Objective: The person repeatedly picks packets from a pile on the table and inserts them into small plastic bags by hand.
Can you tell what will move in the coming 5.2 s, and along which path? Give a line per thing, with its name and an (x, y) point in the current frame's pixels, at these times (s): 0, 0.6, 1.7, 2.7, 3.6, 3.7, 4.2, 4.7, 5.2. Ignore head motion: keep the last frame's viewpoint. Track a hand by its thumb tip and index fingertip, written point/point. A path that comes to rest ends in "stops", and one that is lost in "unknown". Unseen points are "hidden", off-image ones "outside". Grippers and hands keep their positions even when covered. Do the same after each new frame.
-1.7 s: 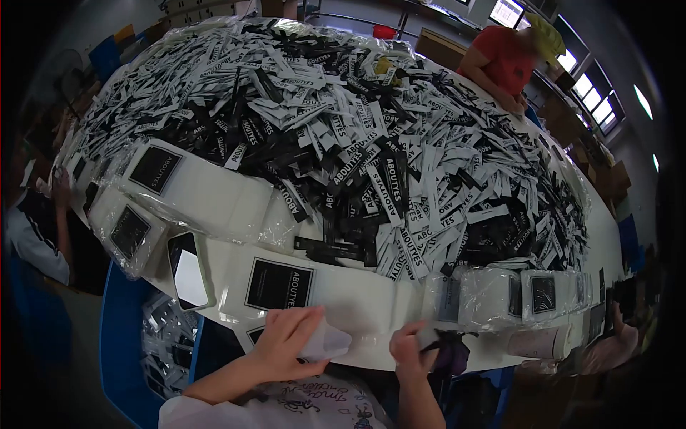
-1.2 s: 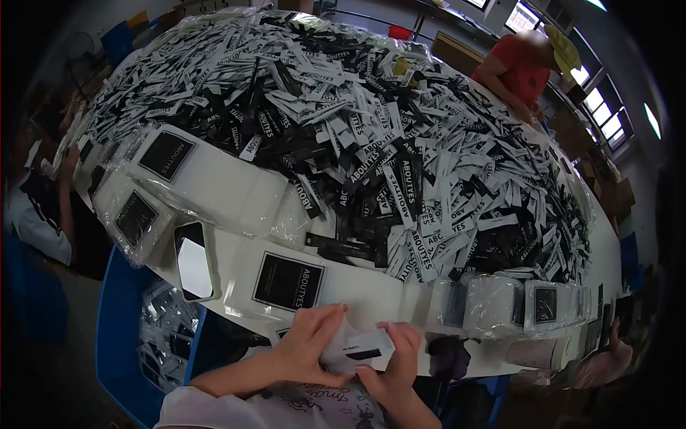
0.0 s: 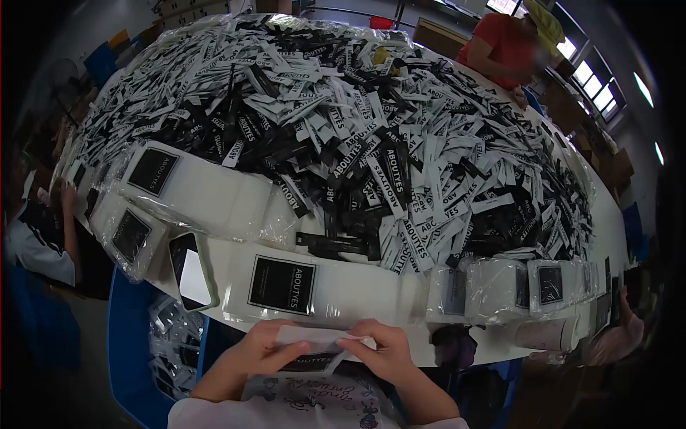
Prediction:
frosted plastic bag with black label: (309, 350) (233, 345) hidden hidden hidden hidden hidden hidden hidden
frosted plastic bag with black label: (318, 290) (318, 290) (321, 303) (289, 335) (301, 342) (305, 348) (332, 343) (236, 354) (232, 347)
black and white packets: hidden (415, 192) (440, 335) (429, 331) (336, 359) hidden hidden hidden hidden
left hand: (304, 348)/(308, 344) (238, 369)/(237, 337) (323, 338)/(328, 321) (326, 352)/(321, 298) (337, 374)/(332, 313) (338, 382)/(346, 329) (328, 353)/(328, 330) (219, 361)/(230, 354) (244, 367)/(250, 333)
right hand: (344, 346)/(344, 338) (408, 188)/(414, 185) (428, 330)/(423, 335) (447, 326)/(425, 329) (333, 366)/(333, 346) (340, 374)/(333, 363) (355, 336)/(362, 317) (377, 316)/(368, 301) (461, 251)/(451, 236)

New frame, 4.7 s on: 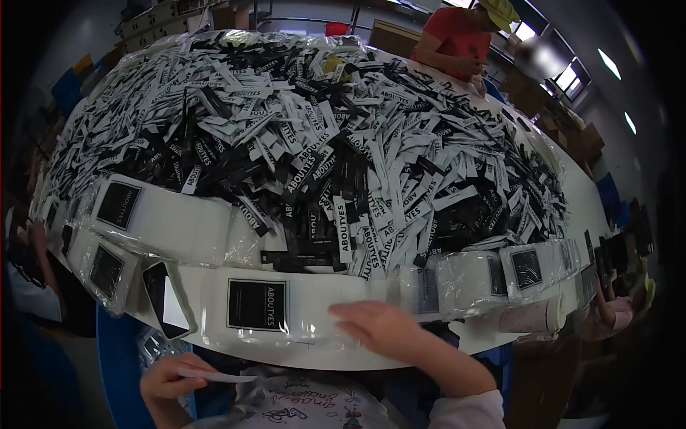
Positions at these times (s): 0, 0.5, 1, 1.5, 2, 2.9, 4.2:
frosted plastic bag with black label: (292, 307) (292, 307) (292, 307) (291, 313) (299, 337) (294, 359) (284, 360)
black and white packets: hidden (421, 224) (467, 322) (408, 347) (356, 343) (341, 356) hidden
left hand: (203, 385)/(213, 377) (228, 388)/(228, 355) (287, 345)/(287, 320) (287, 345)/(288, 333) (317, 372)/(311, 347) (327, 375)/(302, 328) (321, 395)/(315, 331)
right hand: (346, 325)/(334, 312) (428, 249)/(416, 236) (449, 312)/(462, 298) (404, 338)/(400, 337) (325, 343)/(336, 328) (343, 351)/(325, 352) (320, 382)/(311, 370)

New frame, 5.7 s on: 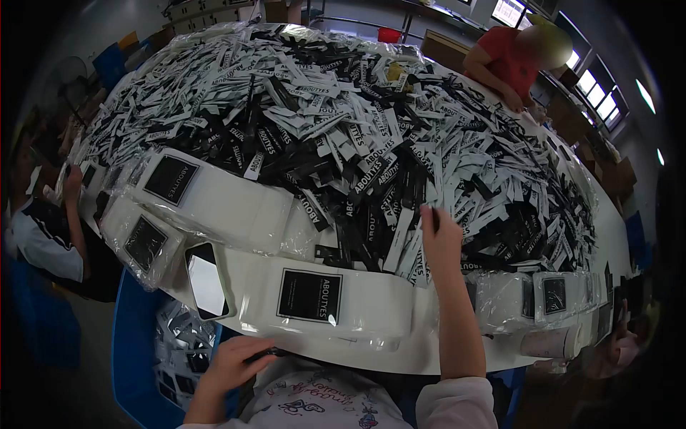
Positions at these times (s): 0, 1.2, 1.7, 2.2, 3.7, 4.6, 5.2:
frosted plastic bag with black label: (340, 300) (352, 322) (347, 364) (357, 347) (327, 359) hidden hidden
black and white packets: (434, 220) (419, 338) (366, 366) (468, 352) hidden hidden hidden
black and white packets: hidden hidden hidden hidden hidden (385, 210) (407, 331)
left hand: (273, 364)/(272, 342) (351, 350)/(364, 338) (362, 379)/(368, 326) (356, 371)/(359, 320) (313, 366)/(317, 360) (338, 337)/(347, 310) (328, 334)/(338, 321)
right hand: (418, 213)/(425, 216) (389, 337)/(397, 334) (350, 369)/(359, 353) (472, 350)/(459, 357) (355, 350)/(354, 341) (380, 219)/(383, 203) (437, 327)/(444, 331)

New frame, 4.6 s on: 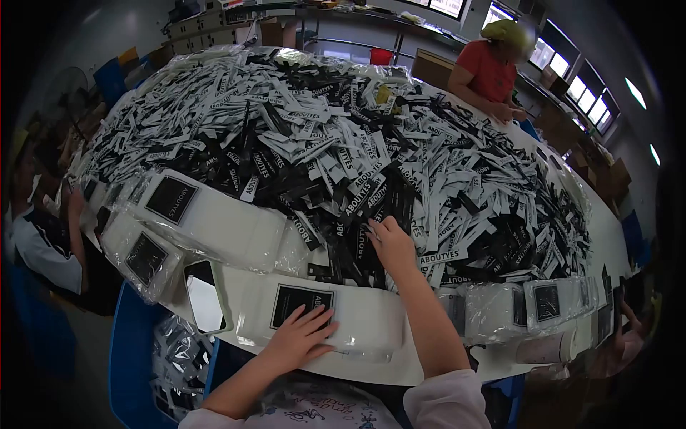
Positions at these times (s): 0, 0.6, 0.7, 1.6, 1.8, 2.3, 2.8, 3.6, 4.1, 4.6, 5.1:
frosted plastic bag with black label: (333, 315) (331, 320) (332, 320) (334, 324) (337, 332) (321, 356) (329, 357) (322, 360) (344, 364) (269, 370) hidden
black and white packets: (373, 228) (396, 342) (411, 345) (430, 356) (425, 339) (368, 374) (373, 363) hidden hidden hidden hidden
left hand: (331, 350)/(338, 323) (321, 346)/(330, 334) (321, 350)/(329, 336) (330, 356)/(340, 343) (341, 362)/(355, 352) (352, 382)/(358, 336) (343, 376)/(352, 339) (347, 391)/(344, 331) (342, 368)/(342, 350) (254, 376)/(258, 372) (313, 358)/(318, 330)
right hand: (369, 238)/(371, 222) (425, 337)/(432, 341) (433, 343)/(441, 349) (408, 348)/(416, 347) (402, 348)/(409, 349) (343, 377)/(347, 365) (351, 366)/(360, 357) (347, 382)/(345, 369) (365, 356)/(369, 348) (346, 344)/(352, 326) (413, 244)/(423, 245)

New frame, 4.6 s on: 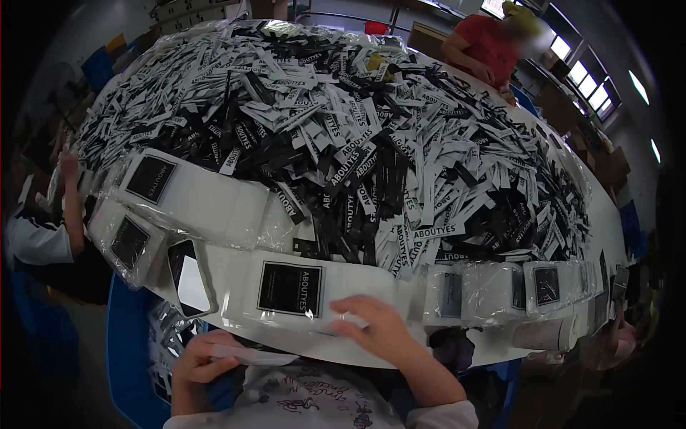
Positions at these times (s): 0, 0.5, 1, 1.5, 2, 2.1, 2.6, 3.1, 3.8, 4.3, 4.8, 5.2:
frosted plastic bag with black label: (322, 293) (322, 293) (322, 293) (323, 302) (291, 331) (296, 345) (290, 340) (304, 346) (306, 343) (315, 352) (309, 358) (191, 349)
black and white packets: hidden (426, 223) (425, 282) (425, 347) (347, 361) (350, 374) (424, 340) (352, 319) (338, 339) hidden hidden hidden
left hand: (236, 363)/(239, 358) (298, 342)/(302, 311) (303, 323)/(309, 307) (319, 336)/(330, 318) (339, 364)/(335, 319) (328, 379)/(340, 336) (316, 359)/(309, 307) (337, 370)/(325, 300) (317, 357)/(316, 296) (324, 361)/(335, 313) (307, 347)/(311, 336) (205, 360)/(202, 345)
right hand: (331, 328)/(337, 308) (405, 216)/(416, 218) (419, 270)/(424, 264) (427, 332)/(416, 340) (330, 362)/(333, 341) (333, 379)/(329, 357) (440, 342)/(418, 344) (343, 356)/(372, 309) (339, 357)/(343, 336) (334, 366)/(327, 352) (330, 348)/(330, 334) (375, 255)/(387, 251)

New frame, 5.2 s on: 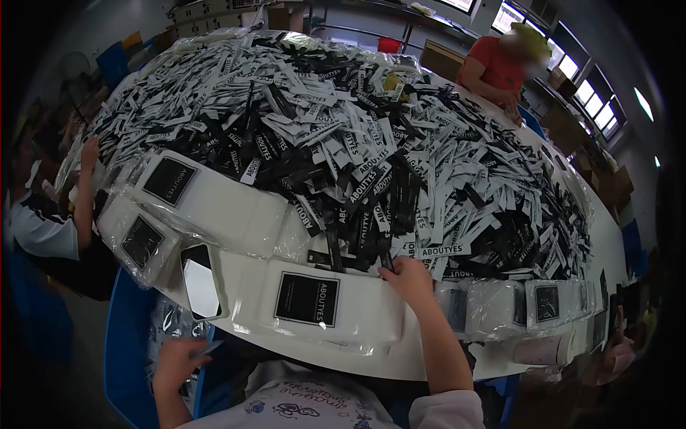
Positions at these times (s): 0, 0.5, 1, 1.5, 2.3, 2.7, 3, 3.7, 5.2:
frosted plastic bag with black label: (337, 304) (337, 304) (337, 304) (344, 325) (311, 359) (323, 352) (323, 353) (328, 355) hidden
black and white packets: (386, 257) (418, 285) (454, 358) (424, 340) (370, 359) (401, 357) (362, 354) hidden hidden
left hand: (213, 363)/(211, 349) (323, 338)/(330, 320) (322, 333)/(330, 315) (339, 358)/(357, 347) (336, 376)/(343, 334) (347, 377)/(343, 321) (350, 383)/(344, 315) (332, 364)/(338, 325) (327, 338)/(339, 321)
right hand: (386, 270)/(397, 266) (424, 292)/(421, 276) (469, 346)/(476, 346) (397, 338)/(403, 337) (339, 371)/(348, 357) (398, 351)/(384, 345) (352, 358)/(375, 317) (346, 363)/(344, 348) (431, 175)/(439, 184)

